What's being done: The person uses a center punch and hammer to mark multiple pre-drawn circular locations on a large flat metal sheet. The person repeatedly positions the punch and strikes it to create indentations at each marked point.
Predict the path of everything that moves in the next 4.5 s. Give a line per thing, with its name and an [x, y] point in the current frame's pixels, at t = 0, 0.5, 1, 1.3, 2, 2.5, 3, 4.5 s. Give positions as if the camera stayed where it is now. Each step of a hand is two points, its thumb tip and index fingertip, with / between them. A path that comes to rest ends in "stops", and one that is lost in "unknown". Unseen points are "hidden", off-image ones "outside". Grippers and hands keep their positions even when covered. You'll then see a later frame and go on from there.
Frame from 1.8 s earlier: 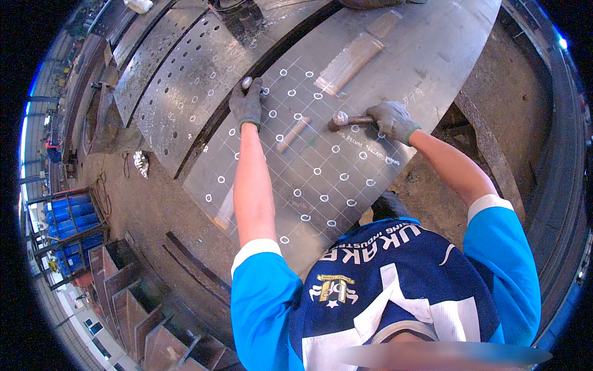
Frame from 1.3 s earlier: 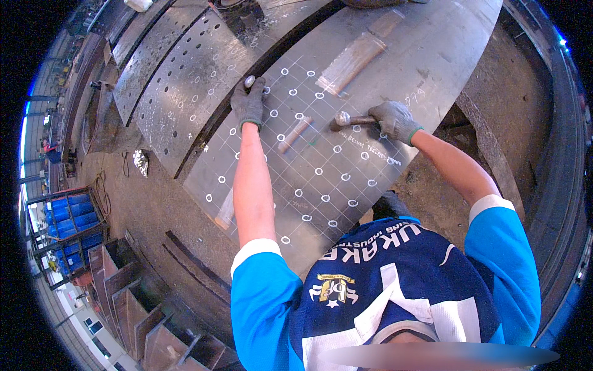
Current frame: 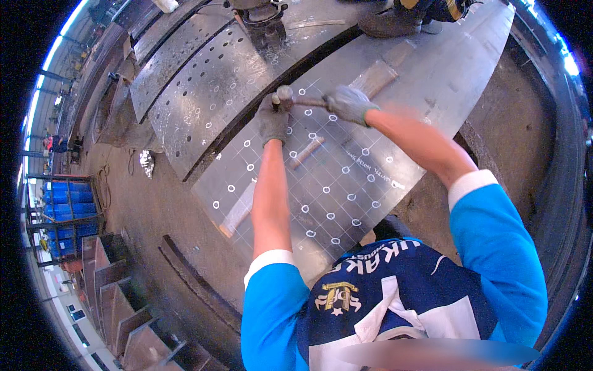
steel center punch: [276, 102] [263, 120] [268, 123] [268, 123] [270, 123] [275, 122] [278, 126] [272, 145]
ball-peen hammer: [306, 101] [354, 134] [351, 133] [351, 133] [350, 133] [335, 123] [306, 115] [349, 142]
left hand: [287, 98]/[276, 97] [276, 117]/[270, 117] [282, 121]/[275, 120] [282, 121]/[273, 119] [284, 120]/[276, 118] [288, 120]/[276, 119] [291, 120]/[278, 117] [286, 143]/[277, 141]
right hand: [330, 108]/[331, 107] [372, 142]/[371, 138] [371, 140]/[369, 138] [372, 140]/[370, 139] [372, 139]/[370, 138] [352, 132]/[351, 127] [324, 115]/[324, 113] [373, 147]/[370, 145]

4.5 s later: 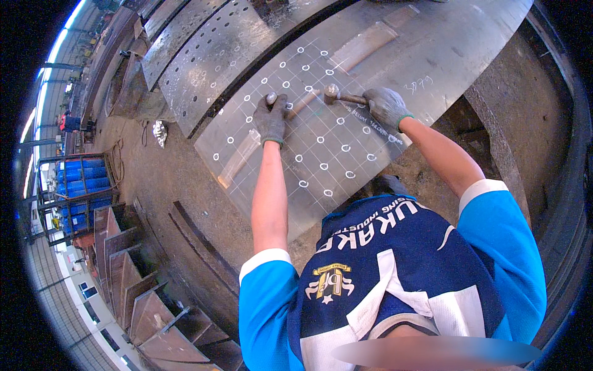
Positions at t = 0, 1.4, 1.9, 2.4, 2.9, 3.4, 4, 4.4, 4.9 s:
ball-peen hammer: [348, 98] [354, 95] [362, 99] stops

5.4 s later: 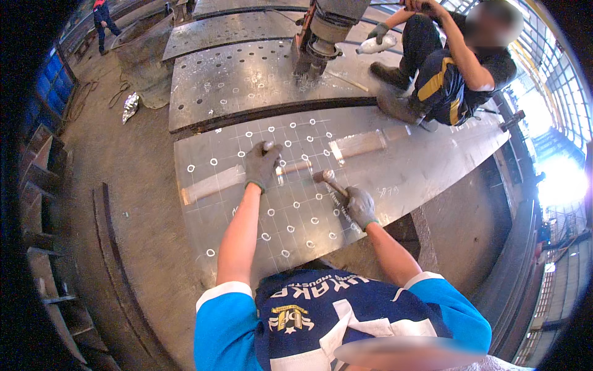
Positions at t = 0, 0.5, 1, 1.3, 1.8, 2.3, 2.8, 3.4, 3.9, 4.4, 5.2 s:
steel center punch: [267, 147] [262, 115] [260, 116] [259, 116] [260, 116] [267, 117] [268, 119] [250, 134] [253, 134] [253, 135] [260, 138]
ball-peen hammer: [336, 186] [333, 188] [334, 189] [333, 188] [334, 189] [308, 141] [298, 125] [320, 171] [320, 172] [320, 171] [294, 147]
left hand: [279, 147]/[274, 148] [273, 117]/[266, 118] [273, 118]/[263, 117] [271, 118]/[263, 119] [272, 118]/[262, 117] [279, 119]/[267, 116] [277, 121]/[268, 116] [263, 136]/[258, 136] [266, 137]/[259, 136] [267, 138]/[258, 135] [270, 141]/[259, 134]
right hand: [348, 196]/[346, 194] [345, 200]/[344, 196] [348, 201]/[345, 197] [343, 199]/[344, 197] [346, 200]/[345, 196] [316, 154]/[317, 153] [308, 139]/[311, 138] [334, 182]/[331, 179] [334, 184]/[332, 181] [334, 183]/[332, 182] [308, 163]/[310, 162]

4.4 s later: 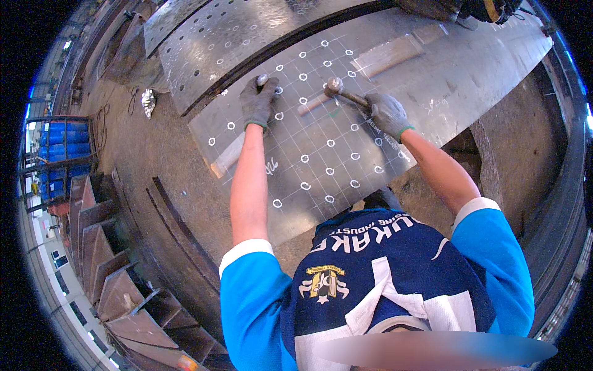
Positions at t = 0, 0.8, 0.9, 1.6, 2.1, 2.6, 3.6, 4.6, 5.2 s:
steel center punch: [261, 82] [271, 82] [262, 84] [260, 109] [262, 107] [269, 106] [239, 79] stops
ball-peen hammer: [351, 96] [311, 79] [330, 87] [347, 121] [343, 118] [292, 80] [332, 130] stops
left hand: [277, 80]/[268, 79] [282, 82]/[269, 78] [275, 82]/[263, 80] [273, 105]/[268, 105] [276, 105]/[266, 105] [282, 107]/[269, 102] [252, 73]/[249, 78] [254, 72]/[246, 73] [254, 70]/[245, 72]
right hand: [371, 106]/[369, 105] [333, 92]/[335, 90] [348, 102]/[349, 100] [368, 127]/[365, 123] [361, 126]/[360, 123] [313, 91]/[314, 90] [353, 138]/[351, 133] stops

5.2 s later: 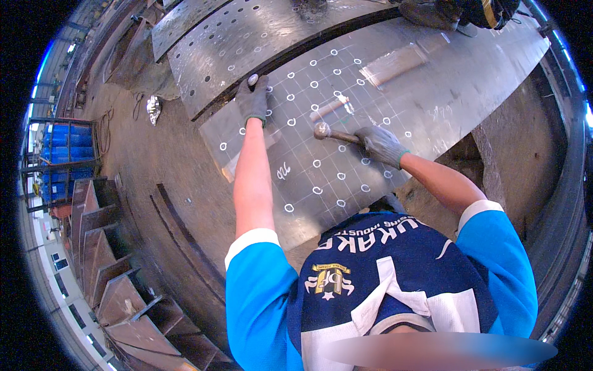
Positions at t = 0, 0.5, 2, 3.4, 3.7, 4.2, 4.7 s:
steel center punch: [252, 82] [255, 81] [249, 108] [255, 104] [259, 102] [226, 126] [225, 129]
ball-peen hammer: [342, 135] [338, 132] [338, 137] [297, 95] [280, 80] [334, 139] [333, 143]
left hand: [266, 77]/[256, 79] [269, 78]/[256, 78] [261, 102]/[257, 104] [269, 101]/[257, 101] [270, 100]/[258, 99] [237, 119]/[232, 121] [235, 121]/[231, 123]
right hand: [362, 141]/[359, 139] [355, 139]/[353, 134] [360, 141]/[357, 139] [318, 109]/[319, 107] [295, 88]/[297, 85] [354, 144]/[352, 141] [353, 148]/[350, 143]

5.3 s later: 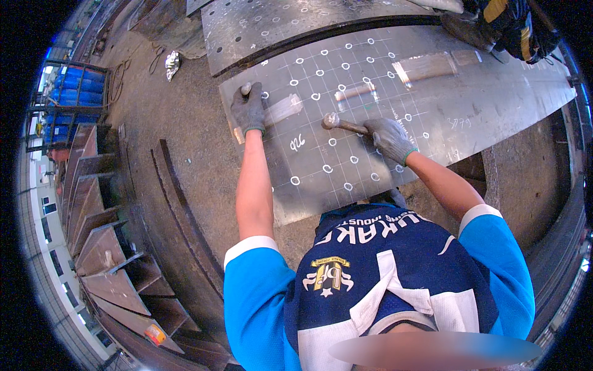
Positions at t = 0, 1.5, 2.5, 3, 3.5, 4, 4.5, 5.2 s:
steel center punch: [246, 90] [224, 105] [224, 104] [232, 99] [232, 100] [248, 105] [358, 150] hidden
ball-peen hammer: [350, 126] [331, 134] [331, 136] [223, 50] [300, 121] [397, 148] [433, 176] [426, 162]
left hand: [257, 85]/[251, 86] [233, 98]/[228, 100] [234, 96]/[230, 99] [242, 97]/[227, 100] [241, 98]/[229, 98] [260, 100]/[251, 101] [369, 147]/[368, 146] [331, 239]/[324, 240]
right hand: [370, 135]/[368, 132] [350, 135]/[351, 133] [352, 136]/[350, 135] [244, 70]/[253, 83] [322, 128]/[321, 125] [405, 165]/[409, 159] [438, 191]/[434, 198] [421, 172]/[417, 180]

